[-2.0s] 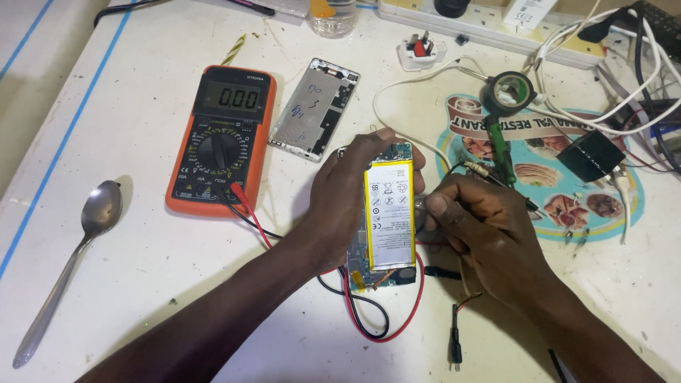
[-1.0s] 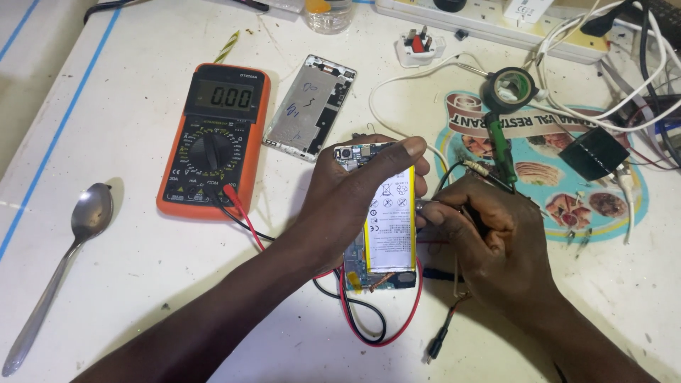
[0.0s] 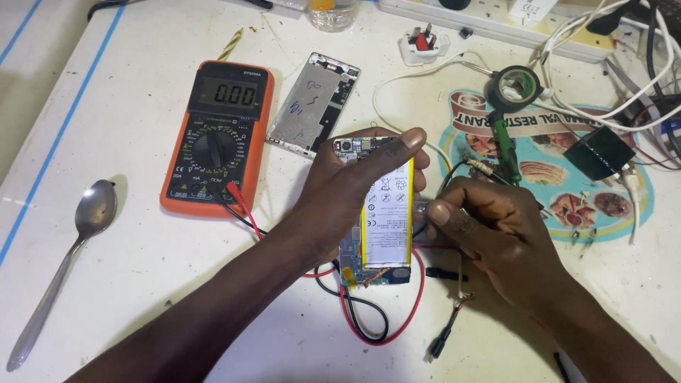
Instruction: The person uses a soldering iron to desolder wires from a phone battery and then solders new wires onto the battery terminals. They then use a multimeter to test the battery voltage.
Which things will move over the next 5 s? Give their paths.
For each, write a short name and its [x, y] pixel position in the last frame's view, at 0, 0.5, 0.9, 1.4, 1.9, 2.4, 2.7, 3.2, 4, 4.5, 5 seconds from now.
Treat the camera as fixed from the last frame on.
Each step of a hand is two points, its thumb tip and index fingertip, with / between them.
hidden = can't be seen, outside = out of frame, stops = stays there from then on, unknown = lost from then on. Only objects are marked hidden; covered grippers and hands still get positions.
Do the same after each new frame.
opened smartphone body: [372, 213] [375, 217] [375, 218] [373, 215] [369, 208] [369, 209] [369, 207] [368, 210] [399, 220] [381, 201] [371, 162]
yellow-edged phone battery: [387, 214] [389, 222] [388, 223] [385, 221] [381, 212] [381, 214] [380, 212] [380, 212] [362, 221] [336, 194] [388, 226]
metal nail clipper: [425, 207] [424, 222] [423, 220] [419, 230] [411, 235] [409, 237] [409, 238] [405, 242] [395, 250] [454, 169] [465, 184]
left hand: [420, 138]/[424, 168] [426, 148]/[428, 177] [424, 147]/[427, 176] [423, 151]/[426, 175] [416, 141]/[418, 166] [415, 143]/[418, 171] [414, 140]/[418, 167] [396, 111]/[421, 164] [413, 135]/[438, 172] [376, 104]/[408, 142] [375, 110]/[382, 120]
right hand: [437, 206]/[434, 229] [427, 223]/[435, 249] [426, 227]/[435, 241] [422, 233]/[434, 262] [413, 240]/[429, 270] [410, 242]/[418, 267] [412, 245]/[412, 251] [439, 247]/[421, 252] [408, 264]/[410, 261] [466, 171]/[466, 163] [364, 262]/[391, 220]

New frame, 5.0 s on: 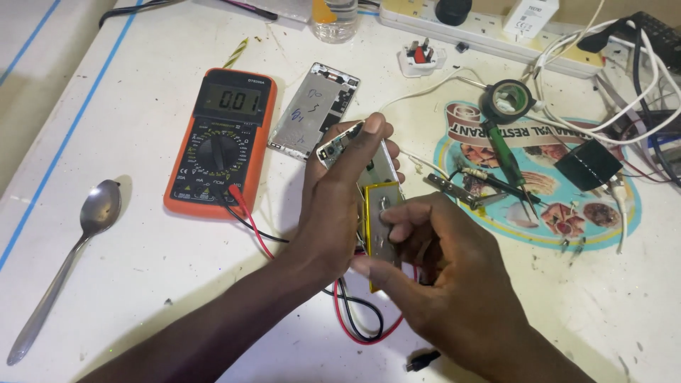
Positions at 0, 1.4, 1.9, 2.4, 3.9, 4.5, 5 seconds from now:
opened smartphone body: [367, 170] [329, 182] stops
yellow-edged phone battery: [383, 232] [455, 182] [454, 193] [508, 176] [457, 207] [477, 205] [473, 221]
left hand: [372, 121]/[379, 131] [444, 197]/[431, 198] [436, 202]/[420, 205] [421, 143]/[427, 181] [446, 218]/[442, 214] [464, 229]/[465, 228] [441, 185]/[445, 180]
right hand: [360, 267]/[386, 226] [459, 198]/[465, 194] [454, 198]/[456, 196] [504, 186]/[487, 160] [468, 195]/[475, 191] [497, 170]/[501, 193] [478, 190]/[479, 176]

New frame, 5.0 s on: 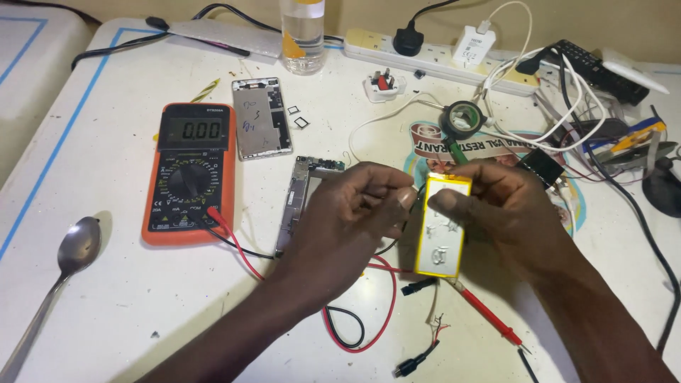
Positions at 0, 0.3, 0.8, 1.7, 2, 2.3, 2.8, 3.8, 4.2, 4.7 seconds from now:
yellow-edged phone battery: [443, 227] [431, 223] [438, 227] [352, 188] [357, 193] [367, 201] [393, 235] [394, 232] [395, 236] [394, 238]
metal nail clipper: hidden hidden hidden [437, 205] [422, 208] [455, 231] stops
green-handled screwdriver: [458, 153] [458, 153] [458, 153] [458, 153] [458, 153] [467, 167] [550, 105] [523, 218] [503, 227] [492, 227]
left hand: [409, 196]/[413, 191] [420, 213]/[420, 196] [436, 207]/[446, 203] [363, 156]/[357, 155] [371, 162]/[366, 164] [385, 175]/[381, 174] [416, 209]/[412, 205] [412, 210]/[417, 206] [414, 213]/[422, 204] [414, 218]/[428, 213]
right hand: [444, 199]/[444, 186] [451, 212]/[453, 191] [473, 208]/[470, 198] [474, 194]/[465, 186] [432, 214]/[438, 213] [487, 180]/[482, 168] [517, 157]/[531, 138] [441, 211]/[472, 217] [432, 218]/[450, 216] [423, 222]/[442, 215]

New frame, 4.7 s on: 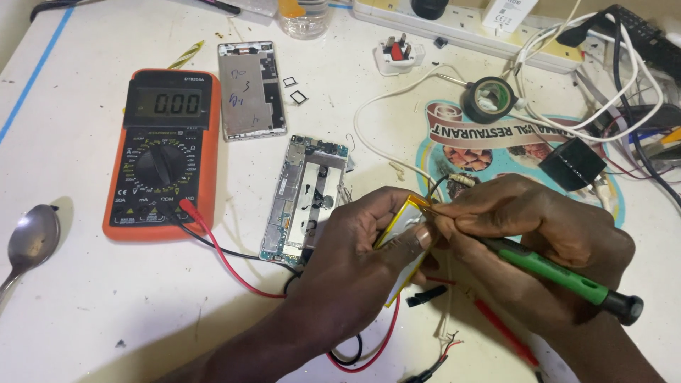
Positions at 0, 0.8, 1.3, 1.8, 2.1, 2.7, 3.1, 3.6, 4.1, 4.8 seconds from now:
yellow-edged phone battery: [402, 247] [406, 234] [398, 228] [399, 229] [405, 243] [412, 241] [410, 253] [404, 247] [430, 241] [427, 238]
green-handled screwdriver: [548, 269] [541, 254] [503, 285] [501, 284] [561, 242] [549, 228] [580, 233] [623, 200] [586, 222] [621, 189]
left hand: [428, 226]/[445, 218] [423, 231]/[442, 227] [417, 223]/[432, 228] [420, 224]/[436, 213] [424, 220]/[435, 215] [445, 242]/[431, 225] [448, 237]/[413, 199] [431, 210]/[421, 210] [451, 232]/[445, 235] [476, 273]/[451, 221]
right hand: [440, 232]/[464, 227] [470, 233]/[446, 223] [426, 232]/[438, 232] [430, 209]/[452, 234] [470, 182]/[479, 181] [451, 227]/[454, 239] [473, 208]/[470, 222] [514, 194]/[492, 161] [472, 210]/[467, 228] [536, 184]/[526, 145]

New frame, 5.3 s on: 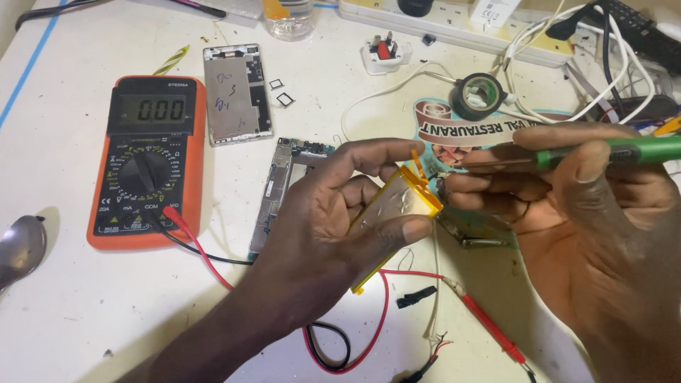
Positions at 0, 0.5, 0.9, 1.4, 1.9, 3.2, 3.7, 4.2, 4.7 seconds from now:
yellow-edged phone battery: [390, 223] [421, 213] [418, 218] [416, 218] [411, 210] [399, 231] [390, 231] [388, 264] [351, 208]
green-handled screwdriver: [606, 154] [612, 172] [602, 184] [602, 194] [602, 219] [619, 168] [496, 281] [500, 311] [569, 279]
left hand: [426, 230]/[420, 151] [414, 238]/[435, 238] [406, 240]/[426, 248] [408, 238]/[416, 246] [402, 231]/[412, 238] [418, 228]/[418, 214] [404, 230]/[412, 208] [424, 238]/[424, 215] [375, 175]/[377, 151]
right hand: [585, 153]/[517, 142] [547, 183]/[515, 180] [539, 191]/[507, 189] [539, 197]/[515, 189] [506, 213]/[495, 203] [537, 171]/[522, 160] [433, 210]/[432, 211] [445, 231]/[445, 236] [498, 192]/[500, 194]

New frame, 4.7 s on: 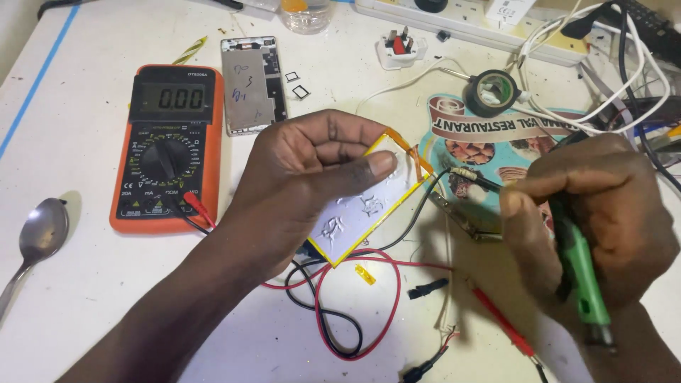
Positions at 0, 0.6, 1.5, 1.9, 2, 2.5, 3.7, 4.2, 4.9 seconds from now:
yellow-edged phone battery: [367, 199] [405, 215] [412, 234] [410, 226] [405, 221] [390, 218] [407, 216] stops
green-handled screwdriver: [581, 271] [529, 256] [559, 225] [624, 204] [621, 216] [597, 200] [566, 161] [582, 160] [585, 171]
left hand: [394, 167]/[394, 144] [425, 204]/[427, 198] [429, 201]/[429, 202] [426, 190]/[415, 204] [417, 182]/[405, 199] [401, 168]/[399, 183] [411, 186]/[407, 204] [409, 175]/[402, 195] [407, 179]/[401, 201]
right hand: [512, 186]/[514, 188] [453, 210]/[453, 188] [461, 195]/[454, 213] [535, 159]/[532, 164] [526, 175]/[541, 175] [508, 196]/[505, 167] [483, 179]/[468, 178] [498, 172]/[479, 172] [485, 187]/[471, 185]

